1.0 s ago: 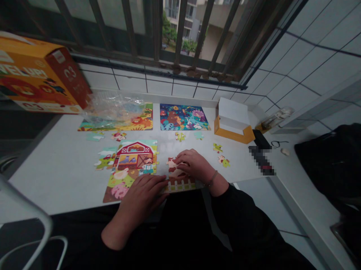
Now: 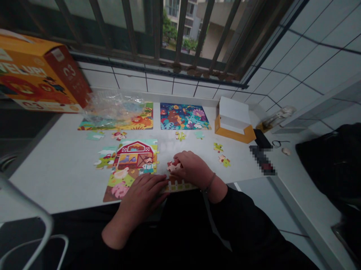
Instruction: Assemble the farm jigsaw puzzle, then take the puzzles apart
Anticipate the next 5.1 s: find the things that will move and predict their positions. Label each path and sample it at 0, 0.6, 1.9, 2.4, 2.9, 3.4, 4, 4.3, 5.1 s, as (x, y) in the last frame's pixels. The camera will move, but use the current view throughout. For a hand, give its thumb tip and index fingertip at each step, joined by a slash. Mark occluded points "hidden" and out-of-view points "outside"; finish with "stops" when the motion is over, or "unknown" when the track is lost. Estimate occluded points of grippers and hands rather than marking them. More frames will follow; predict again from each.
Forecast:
brown-spotted cow body puzzle piece: (174, 166) (165, 169) (173, 161) stops
green puzzle piece with cream and brown patch: (225, 160) (225, 160) (225, 160) (225, 160) (225, 160) (224, 160) (209, 162) (193, 166) (179, 174)
left hand: (165, 192)/(169, 183) (165, 192)/(168, 183) (165, 192)/(168, 184) (165, 192)/(168, 184) (165, 193)/(168, 184) (165, 192)/(168, 183) (165, 192)/(168, 183) (165, 192)/(168, 184) (165, 195)/(161, 195)
right hand: (172, 170)/(175, 161) (169, 171)/(166, 165) (178, 164)/(173, 166) (178, 163)/(174, 165) (177, 167)/(174, 168) (224, 164)/(225, 154) (209, 167)/(211, 154) (192, 170)/(191, 157) (188, 176)/(175, 175)

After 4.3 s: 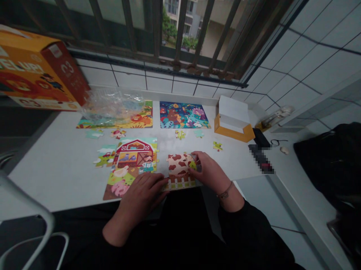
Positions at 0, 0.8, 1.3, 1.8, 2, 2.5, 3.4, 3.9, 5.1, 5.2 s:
green puzzle piece with cream and brown patch: (193, 164) (179, 172) (173, 171) (158, 172) (157, 172) (160, 172) stops
left hand: (165, 191)/(168, 182) (164, 193)/(161, 193) (163, 192)/(161, 194) (163, 192)/(160, 194) (162, 191)/(161, 193) (161, 186)/(164, 181) (166, 190)/(167, 177) (169, 190)/(169, 177) (109, 160)/(97, 160) (108, 159)/(96, 161)
right hand: (191, 168)/(190, 155) (187, 174)/(174, 173) (181, 175)/(173, 170) (165, 177)/(163, 175) (163, 177)/(163, 176) (173, 169)/(170, 170) (219, 150)/(218, 143) (215, 149)/(213, 142) (183, 125)/(183, 129) (183, 125)/(182, 129)

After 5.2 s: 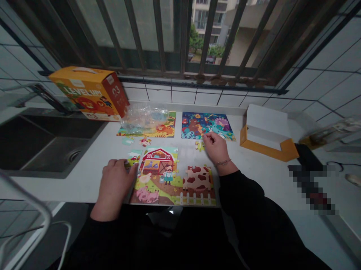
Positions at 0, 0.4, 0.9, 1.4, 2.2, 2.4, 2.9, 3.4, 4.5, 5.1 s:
cow head puzzle piece: (146, 142) (146, 142) (146, 142) (146, 140) (183, 163) (184, 166) (184, 166) (184, 167) (181, 170) (181, 170)
green hill and blue sky puzzle section: (133, 158) (126, 158) hidden hidden (126, 158) (129, 154) (129, 157) (127, 157) (131, 157) (141, 153)
left hand: (136, 163)/(127, 163) (128, 162)/(119, 163) (144, 144)/(135, 146) (147, 140)/(141, 140) (157, 159)/(153, 157) (139, 159)/(130, 158) (133, 159)/(129, 158) (133, 158)/(125, 160) (133, 157)/(127, 156) (145, 154)/(139, 155)
right hand: (204, 136)/(204, 140) (211, 134)/(210, 138) (211, 133)/(210, 137) (208, 134)/(207, 138) (183, 164)/(180, 159) (182, 169)/(179, 163) (181, 173)/(180, 166) (181, 174)/(180, 167) (193, 147)/(192, 148) (192, 146)/(192, 148)

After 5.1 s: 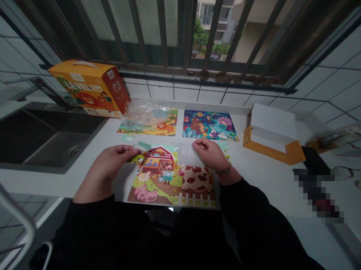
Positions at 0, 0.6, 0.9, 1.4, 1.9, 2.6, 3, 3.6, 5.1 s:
green puzzle piece with white sheep markings: (201, 144) (201, 144) (201, 144) (201, 144) (201, 144) (201, 144) (201, 144) (201, 144) (202, 137)
green hill and blue sky puzzle section: (140, 151) (198, 159) (205, 166) (202, 165) (204, 158) stops
left hand: (144, 153)/(138, 153) (191, 163)/(188, 158) (199, 188)/(198, 173) (197, 188)/(198, 175) (196, 190)/(199, 177) (197, 193)/(198, 180) (198, 219)/(198, 182) (197, 209)/(199, 178) (197, 209)/(203, 180)
right hand: (193, 146)/(193, 147) (198, 160)/(209, 166) (207, 166)/(214, 169) (203, 176)/(199, 172) (206, 166)/(201, 161) (213, 171)/(200, 167) (212, 170)/(200, 167) (210, 168)/(199, 164) (202, 142)/(203, 132)

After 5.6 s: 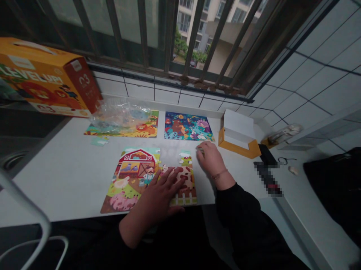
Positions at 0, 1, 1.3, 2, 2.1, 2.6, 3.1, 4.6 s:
green puzzle piece with white sheep markings: (191, 141) (206, 146) (206, 146) (206, 146) (206, 146) (206, 146) (205, 146) (163, 159)
left hand: (182, 210)/(185, 180) (194, 204)/(192, 174) (193, 203)/(192, 176) (193, 204)/(192, 175) (193, 204)/(191, 175) (194, 204)/(192, 177) (192, 203)/(191, 177) (189, 200)/(191, 194)
right hand: (199, 151)/(197, 149) (188, 155)/(184, 152) (188, 153)/(184, 148) (188, 158)/(184, 158) (187, 160)/(183, 159) (188, 166)/(183, 158) (203, 150)/(207, 144) (169, 166)/(163, 165)

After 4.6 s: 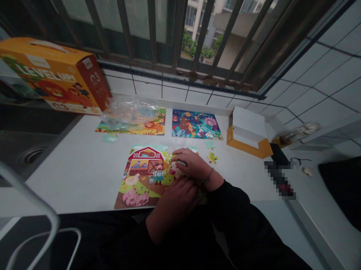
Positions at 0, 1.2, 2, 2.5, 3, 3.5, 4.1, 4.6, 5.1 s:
yellow-green meadow puzzle piece: (213, 157) (213, 156) (184, 158) stops
pale blue sky puzzle piece: (210, 145) (210, 145) (210, 145) (210, 145) (210, 145) (212, 148) (194, 147) (169, 149) (183, 148)
left hand: (198, 197)/(199, 192) (183, 178)/(180, 166) stops
right hand: (177, 163)/(171, 162) (215, 163)/(217, 156) (189, 164)/(184, 157) (185, 164)/(182, 162) (208, 148)/(209, 143) (213, 152)/(209, 147) (198, 151)/(194, 146) (177, 152)/(172, 149) (187, 152)/(182, 152)

